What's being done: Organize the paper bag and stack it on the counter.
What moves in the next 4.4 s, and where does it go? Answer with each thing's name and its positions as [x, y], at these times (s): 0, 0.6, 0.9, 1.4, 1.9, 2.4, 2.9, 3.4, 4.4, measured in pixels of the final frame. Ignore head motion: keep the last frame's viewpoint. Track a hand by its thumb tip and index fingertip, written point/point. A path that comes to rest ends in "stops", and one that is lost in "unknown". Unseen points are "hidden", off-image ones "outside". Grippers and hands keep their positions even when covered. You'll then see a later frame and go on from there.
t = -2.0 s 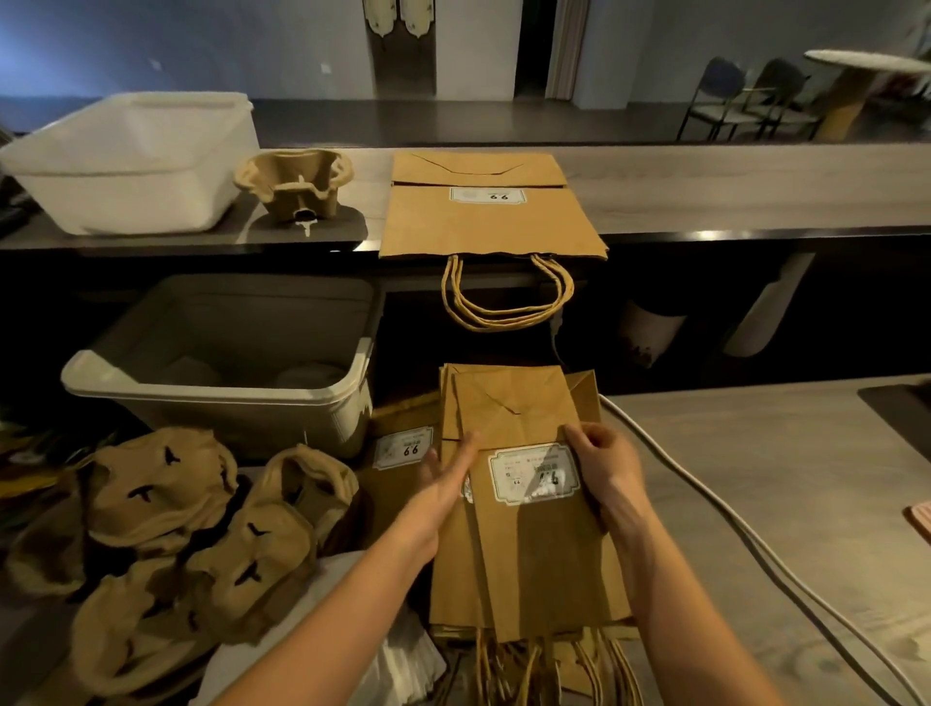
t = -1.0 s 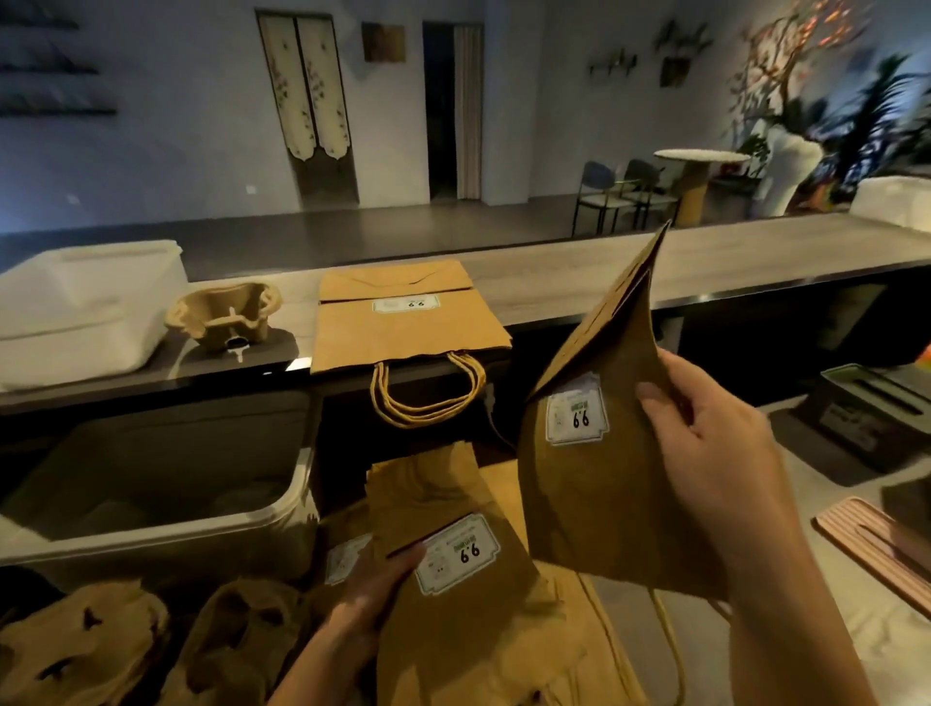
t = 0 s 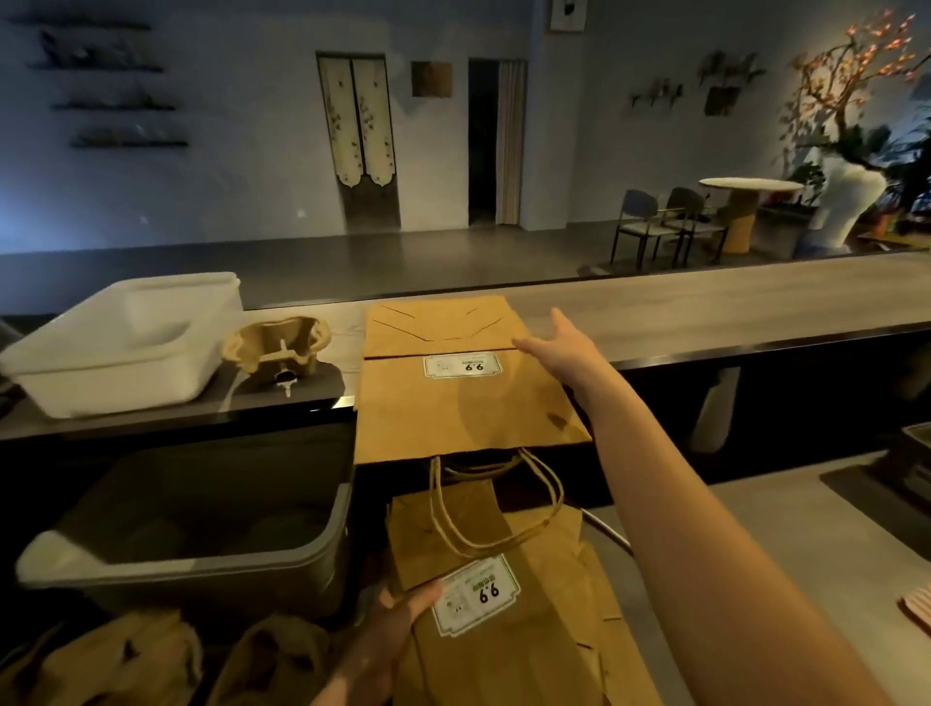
stack of narrow brown paper bags: [487, 611] [446, 661] [452, 675] [454, 690] [487, 689] [617, 648] [672, 636] [648, 653] [622, 680]
narrow brown paper bag with label: hidden [557, 637] [575, 668] [646, 607] [515, 659] hidden hidden hidden hidden
plain narrow brown paper bags: hidden hidden hidden hidden hidden outside outside [539, 688] [489, 600]
left hand: [446, 585]/[426, 577] [412, 605]/[398, 586] [412, 615]/[395, 598] [413, 629]/[405, 605] [428, 609]/[436, 609] [468, 590]/[467, 577] [518, 696]/[500, 597] [509, 678]/[490, 611] [477, 581]/[433, 549]
right hand: [510, 332]/[552, 306] [543, 660]/[579, 633] [578, 654]/[609, 646] [689, 568]/[680, 561] [547, 592]/[548, 580] [622, 619]/[614, 614] [676, 617]/[656, 615] [655, 646]/[628, 634] [623, 645]/[614, 643]

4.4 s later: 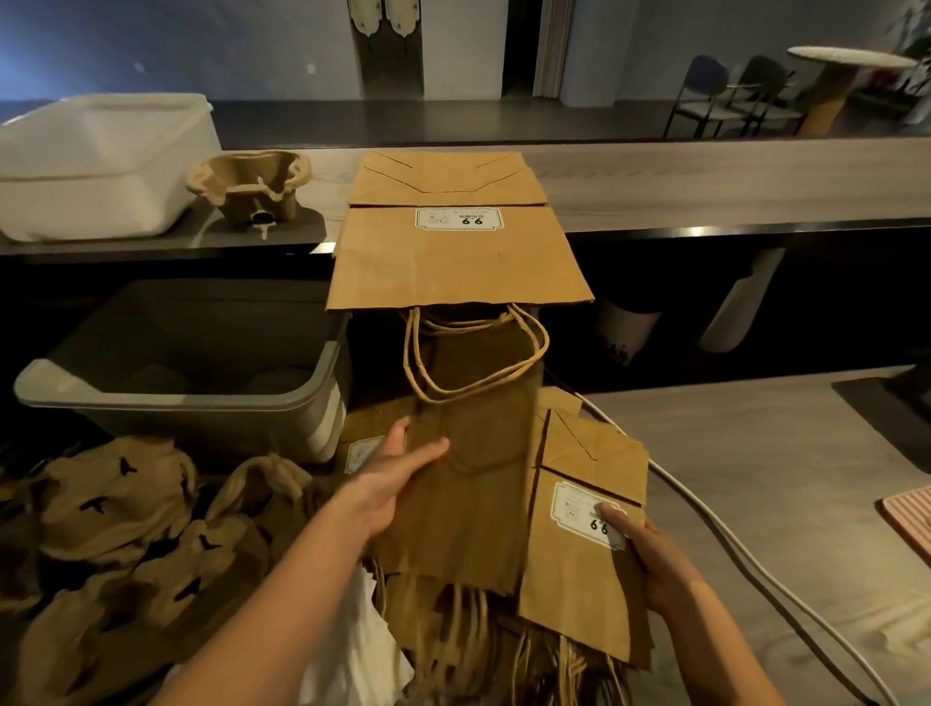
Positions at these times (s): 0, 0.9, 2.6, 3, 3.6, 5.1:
stack of narrow brown paper bags: [586, 539] [598, 532] [595, 521] [593, 514] [583, 520] [575, 543]
wide brown paper bag: hidden [472, 559] hidden hidden [452, 241] [452, 241]
plain narrow brown paper bags: [465, 459] [602, 539] [603, 521] [598, 516] [591, 519] [575, 541]
narrow brown paper bags with label: hidden hidden [488, 479] [488, 479] [488, 479] [487, 437]
left hand: [456, 441]/[418, 413] [472, 482]/[431, 427] unknown
right hand: [592, 511]/[585, 509] [614, 507]/[604, 503] [610, 499]/[591, 504] [600, 503]/[589, 508] [594, 499]/[584, 507] [591, 501]/[582, 507]

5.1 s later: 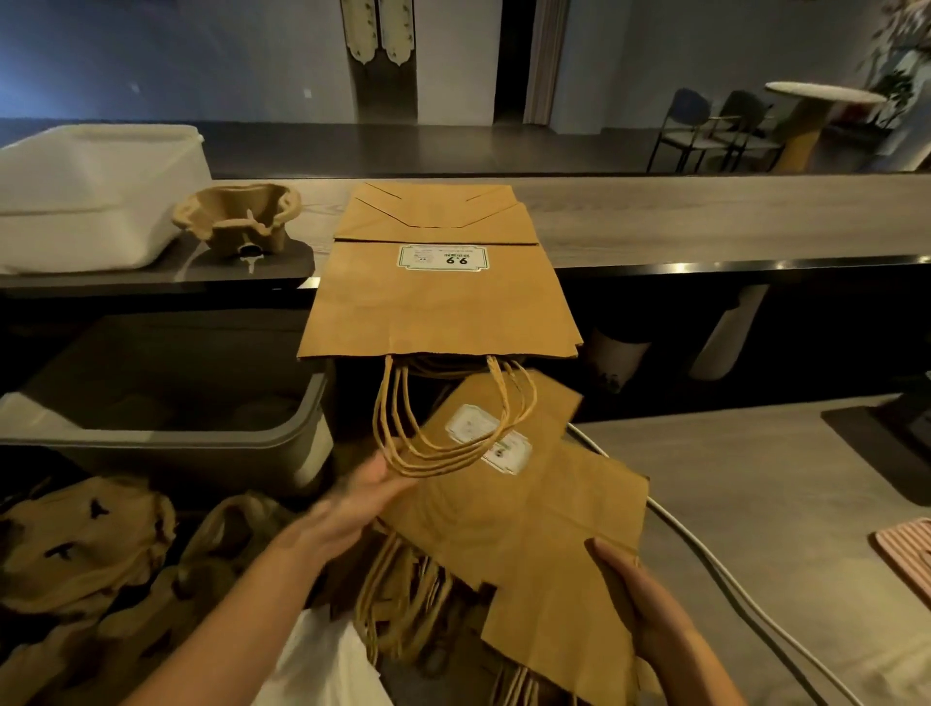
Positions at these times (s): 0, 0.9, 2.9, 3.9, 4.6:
narrow brown paper bags with label: [477, 473] [566, 580] hidden hidden hidden
left hand: [428, 471]/[430, 446] [555, 557]/[489, 496] unknown

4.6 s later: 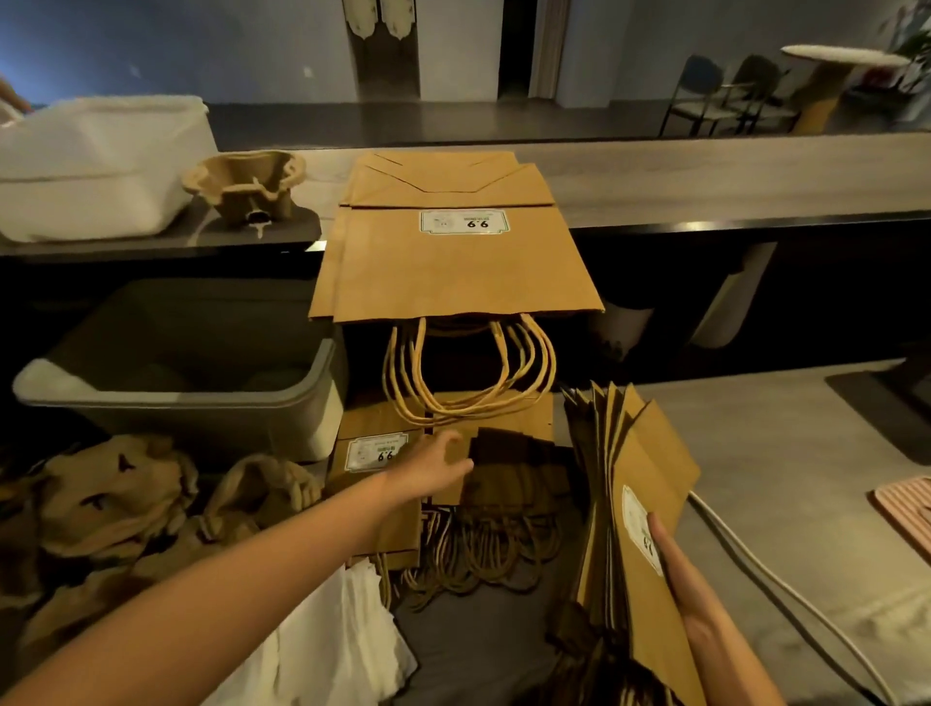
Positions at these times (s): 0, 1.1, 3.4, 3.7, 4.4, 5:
stack of narrow brown paper bags: hidden [619, 491] [538, 503] [541, 493] [601, 473] [601, 480]

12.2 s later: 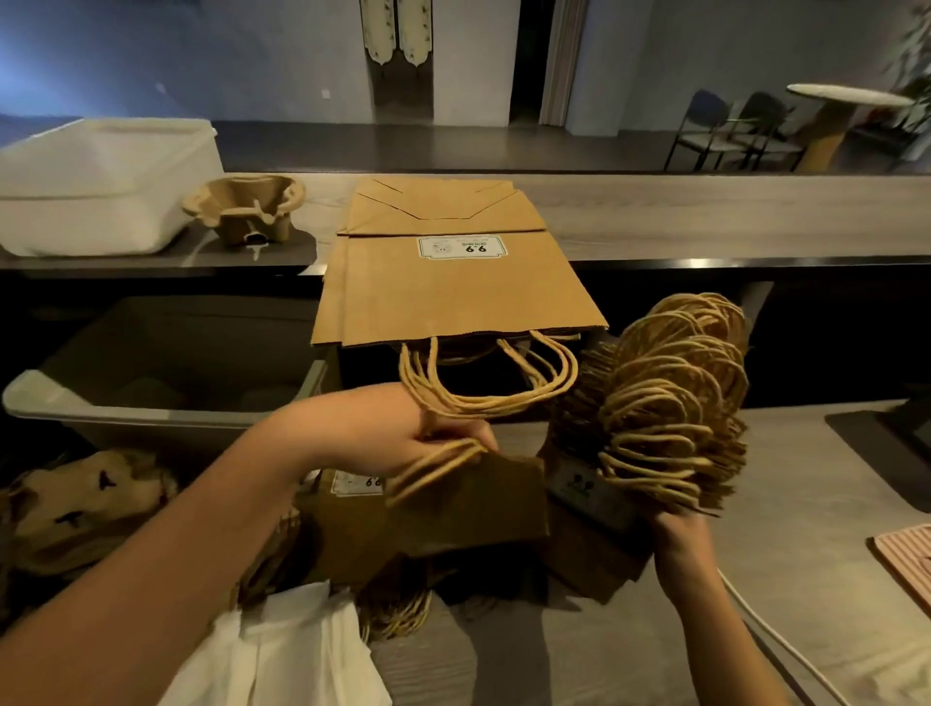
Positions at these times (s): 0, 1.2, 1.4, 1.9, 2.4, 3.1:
stack of narrow brown paper bags: [626, 480] [615, 494] [647, 464] [603, 511] [592, 525] [587, 544]
narrow brown paper bag with label: [468, 512] [502, 516] [525, 572] [574, 530] [563, 536] [583, 544]
left hand: [469, 448]/[490, 456] [571, 424]/[594, 427] [598, 420]/[622, 428] [578, 414]/[603, 404] [589, 423]/[612, 417] [464, 548]/[458, 492]
right hand: [624, 498]/[626, 470] [596, 499]/[597, 466] [598, 486]/[600, 465] [615, 482]/[599, 460] [573, 516]/[611, 470] [605, 504]/[614, 473]

